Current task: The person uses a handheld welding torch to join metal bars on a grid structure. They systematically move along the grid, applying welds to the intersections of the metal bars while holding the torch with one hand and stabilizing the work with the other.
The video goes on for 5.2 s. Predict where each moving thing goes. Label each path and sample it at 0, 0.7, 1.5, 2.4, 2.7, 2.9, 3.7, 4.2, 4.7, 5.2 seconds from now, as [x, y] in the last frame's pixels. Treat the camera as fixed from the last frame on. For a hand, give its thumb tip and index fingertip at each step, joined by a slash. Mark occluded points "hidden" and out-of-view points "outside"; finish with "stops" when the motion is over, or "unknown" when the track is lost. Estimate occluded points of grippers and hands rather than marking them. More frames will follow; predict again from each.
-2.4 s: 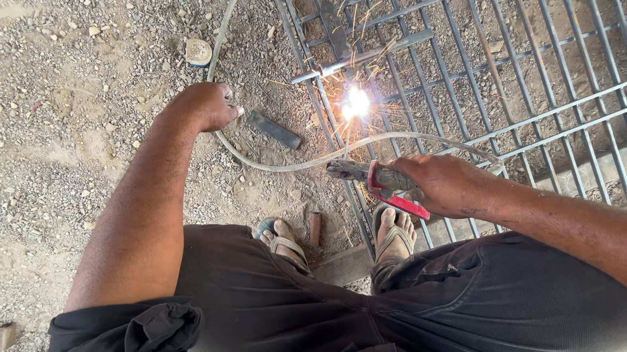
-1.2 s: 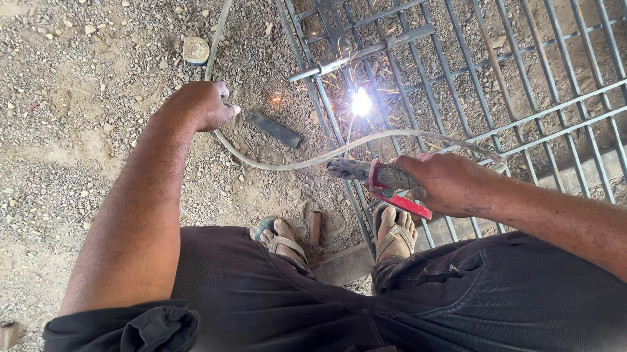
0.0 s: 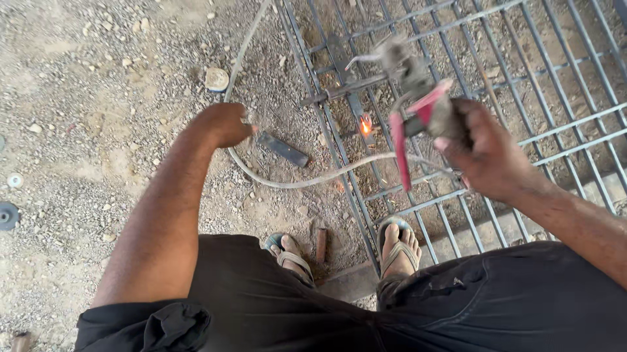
red welding electrode holder: [421, 100] [466, 49] [438, 53] [409, 61] [409, 55] [410, 58] [421, 67] [452, 63] [430, 60] [425, 61]
left hand: [259, 128]/[246, 117] [474, 123]/[444, 114] [347, 200]/[348, 194] [354, 216]/[352, 204] [356, 220]/[354, 208] [356, 217]/[355, 208] [355, 213]/[357, 201] stops
right hand: [438, 144]/[443, 110] [452, 88]/[458, 57] [421, 92]/[460, 40] [408, 105]/[426, 53] [405, 99]/[431, 42] [405, 103]/[428, 48] [414, 111]/[436, 61] [441, 77]/[460, 67] [416, 98]/[455, 48] [413, 99]/[449, 48]

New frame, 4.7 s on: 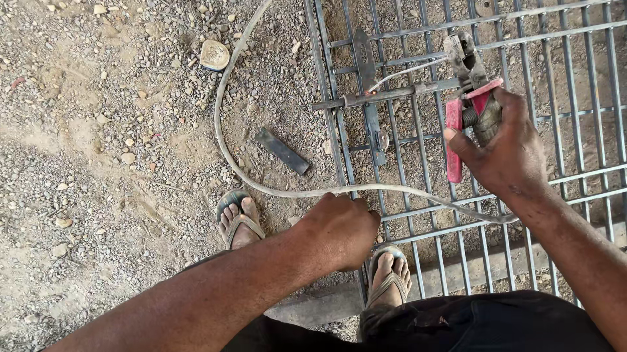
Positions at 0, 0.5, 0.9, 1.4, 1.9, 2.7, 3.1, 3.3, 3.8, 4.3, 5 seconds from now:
red welding electrode holder: [476, 100] [471, 99] [467, 94] [472, 98] [468, 96] [466, 100] [468, 98] [465, 96] [459, 95] [454, 96] [455, 100]
left hand: [345, 244]/[353, 235] [349, 244]/[356, 235] [345, 250]/[355, 237] [343, 244]/[351, 234] [350, 248]/[357, 230] [345, 248]/[356, 230] [347, 250]/[355, 235] [348, 251]/[356, 234] [345, 255]/[356, 237] [342, 256]/[354, 237] [340, 258]/[354, 236]
right hand: [448, 137]/[505, 96] [445, 138]/[500, 93] [440, 143]/[490, 92] [446, 135]/[500, 92] [446, 136]/[490, 92] [442, 137]/[486, 97] [441, 135]/[494, 94] [440, 133]/[493, 90] [436, 134]/[483, 91] [433, 137]/[480, 90] [433, 140]/[481, 94]

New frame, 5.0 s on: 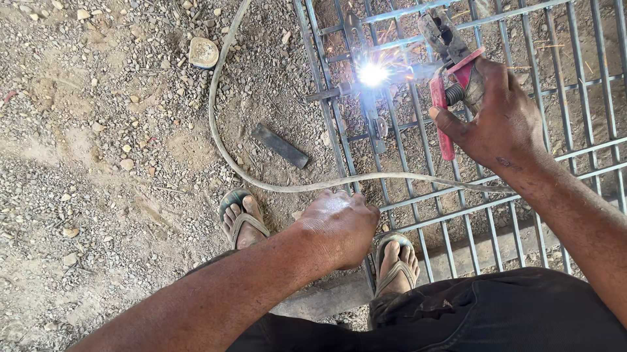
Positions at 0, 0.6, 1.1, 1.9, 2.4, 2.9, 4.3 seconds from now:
red welding electrode holder: [458, 74] [454, 77] [460, 74] outside [626, 126] outside [453, 120]
metal slide bolt with flat handle: [368, 85] [368, 85] [368, 85] [381, 82] [370, 91] [405, 73] [377, 85]
left hand: [347, 251]/[360, 227] [352, 242]/[359, 226] [360, 240]/[354, 221] [353, 52]/[352, 33] [353, 41]/[349, 23] [387, 48]/[401, 45] [359, 312]/[359, 284]
right hand: [438, 120]/[486, 65] [437, 121]/[483, 68] [439, 116]/[485, 70] [600, 123]/[613, 122] [601, 151]/[595, 159] outside [440, 161]/[479, 105]

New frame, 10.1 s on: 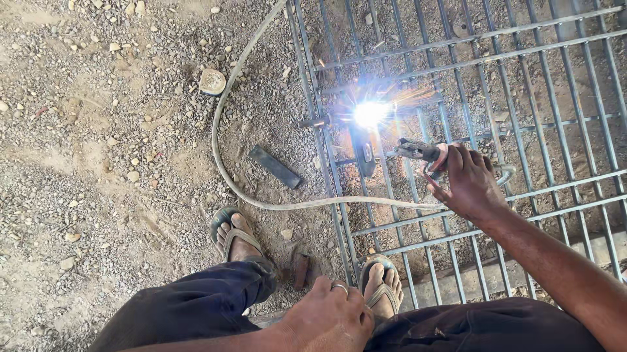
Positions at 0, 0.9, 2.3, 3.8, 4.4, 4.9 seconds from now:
red welding electrode holder: [432, 156] [453, 146] [467, 136] [544, 118] stops
metal slide bolt with flat handle: [362, 117] [362, 117] [362, 117] [383, 103] [377, 103] [373, 101]
left hand: [352, 331]/[352, 317] [340, 311]/[352, 313] [337, 340]/[340, 314] [425, 149]/[398, 126] [407, 172]/[381, 164] [411, 163]/[385, 162]
right hand: [433, 188]/[449, 152] [440, 171]/[473, 139] [442, 167]/[483, 138] [500, 130]/[537, 129] [495, 130]/[529, 128] [499, 141]/[517, 136]

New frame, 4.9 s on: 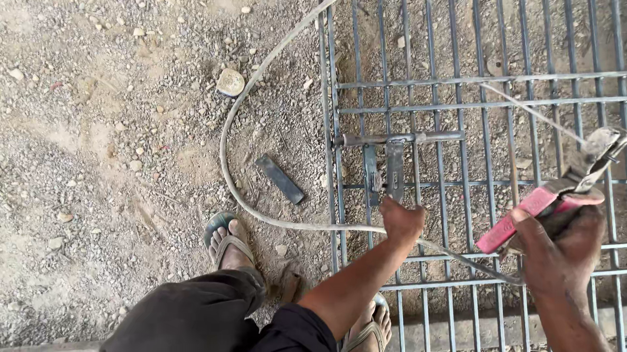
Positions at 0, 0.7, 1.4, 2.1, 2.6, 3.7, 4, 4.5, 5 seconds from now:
red welding electrode holder: [563, 196] [575, 187] [418, 172] [396, 170] [398, 169] [392, 168] [389, 169] [391, 174] [394, 170]
metal slide bolt with flat handle: [396, 142] [412, 140] [380, 150] stops
left hand: [419, 209]/[393, 201] [437, 210]/[411, 184] outside/[334, 346] outside/[320, 347] outside/[324, 350] outside outside outside outside
right hand: [516, 210]/[536, 210] [524, 201]/[561, 186] [404, 210]/[428, 180] [388, 205]/[417, 164] [390, 208]/[414, 167] [388, 205]/[412, 162] [384, 207]/[406, 163] [386, 211]/[409, 173] [388, 207]/[413, 166]

